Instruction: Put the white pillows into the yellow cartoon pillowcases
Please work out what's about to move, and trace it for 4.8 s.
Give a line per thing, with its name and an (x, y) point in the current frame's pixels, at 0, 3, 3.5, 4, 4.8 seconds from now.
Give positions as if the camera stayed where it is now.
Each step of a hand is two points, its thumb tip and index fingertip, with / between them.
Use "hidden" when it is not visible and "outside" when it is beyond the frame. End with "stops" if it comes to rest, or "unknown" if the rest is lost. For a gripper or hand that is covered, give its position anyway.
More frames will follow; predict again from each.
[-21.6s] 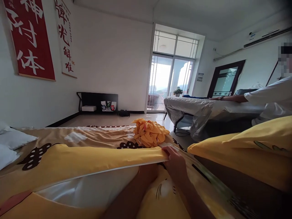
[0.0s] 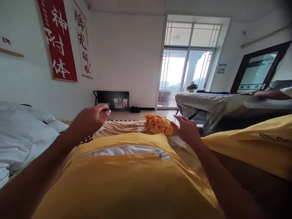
yellow cartoon pillowcase: (125, 173) (123, 171) (122, 167) (121, 160) (120, 155)
white pillow: (122, 151) (125, 153) (123, 148) (124, 144) (105, 156)
left hand: (110, 115)/(109, 114) (98, 148)/(100, 147) (85, 146)/(87, 146) (98, 135)/(97, 137) (132, 151)/(136, 143)

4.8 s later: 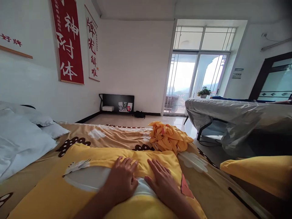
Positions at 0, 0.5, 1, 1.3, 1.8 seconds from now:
yellow cartoon pillowcase: (116, 186) (123, 184) (129, 185) (126, 187) (126, 187)
white pillow: (98, 178) (104, 176) (117, 170) (120, 171) (118, 170)
left hand: (135, 176)/(140, 163) (138, 171)/(143, 172) (166, 200)/(164, 193) (175, 195)/(174, 187) (175, 181)/(172, 183)
right hand: (146, 177)/(148, 161) (170, 173)/(163, 173) unknown

